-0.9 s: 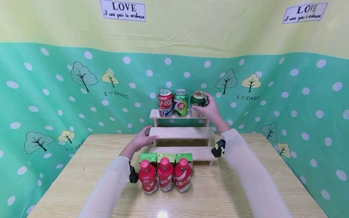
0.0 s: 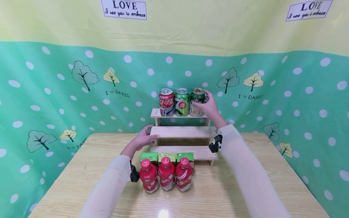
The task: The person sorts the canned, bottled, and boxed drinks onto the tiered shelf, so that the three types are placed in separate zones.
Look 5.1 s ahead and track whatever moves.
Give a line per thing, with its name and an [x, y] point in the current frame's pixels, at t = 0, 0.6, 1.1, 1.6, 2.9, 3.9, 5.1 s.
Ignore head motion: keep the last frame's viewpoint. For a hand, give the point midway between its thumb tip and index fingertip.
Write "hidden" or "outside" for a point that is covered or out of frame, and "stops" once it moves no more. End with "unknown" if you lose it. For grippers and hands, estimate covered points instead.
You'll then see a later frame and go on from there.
right hand: [197, 96] [197, 96] [198, 96] [200, 100] [197, 133] [186, 159] [183, 160]

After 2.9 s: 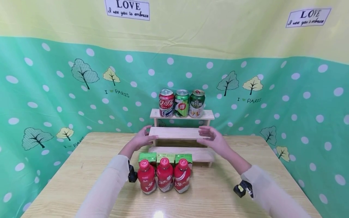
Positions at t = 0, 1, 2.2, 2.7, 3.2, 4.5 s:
green and red juice box: [184, 158] [184, 158] [184, 159] [189, 161] [193, 164] [194, 142]
right hand: [197, 134] [185, 160] [182, 161] [186, 161] [191, 159] [194, 136]

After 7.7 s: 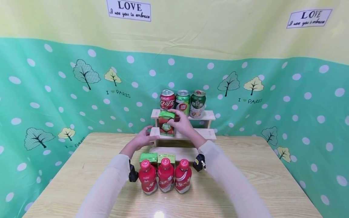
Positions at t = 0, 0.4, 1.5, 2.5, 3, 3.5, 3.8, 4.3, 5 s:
yellow juice box: [166, 157] [166, 157] [166, 157] [166, 157] [166, 157] [166, 158] [166, 157] [167, 156] [172, 150]
right hand: [166, 116] [166, 116] [174, 130] [166, 158] [166, 160] [164, 160] [164, 160] [165, 158] [170, 146]

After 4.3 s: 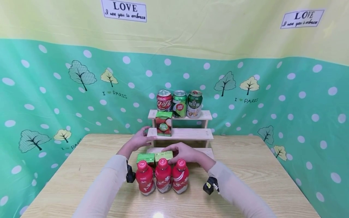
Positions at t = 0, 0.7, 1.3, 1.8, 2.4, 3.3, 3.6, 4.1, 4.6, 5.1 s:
yellow juice box: [164, 157] [169, 151] [176, 143] [182, 131] [181, 127] stops
right hand: [162, 158] [167, 146] [174, 136] [182, 124] [181, 120] [181, 119] [181, 118] [181, 117] [184, 120] [183, 124]

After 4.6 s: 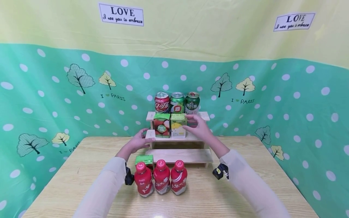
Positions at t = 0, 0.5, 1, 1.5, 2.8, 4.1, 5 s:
green and orange juice box: [144, 160] [144, 160] [144, 160] [144, 160] [144, 161] [150, 155] [162, 148]
right hand: [181, 121] [181, 125] [168, 136] [153, 150] [145, 162] [150, 151] [162, 140]

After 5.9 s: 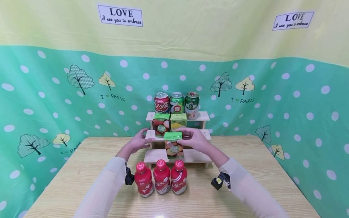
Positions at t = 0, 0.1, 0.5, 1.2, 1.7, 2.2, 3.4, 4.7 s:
green and orange juice box: [174, 145] [176, 144] [184, 140] [196, 134] [199, 130] [196, 127] stops
right hand: [174, 136] [176, 135] [185, 131] [198, 125] [202, 121] [199, 118] [197, 117] [203, 124]

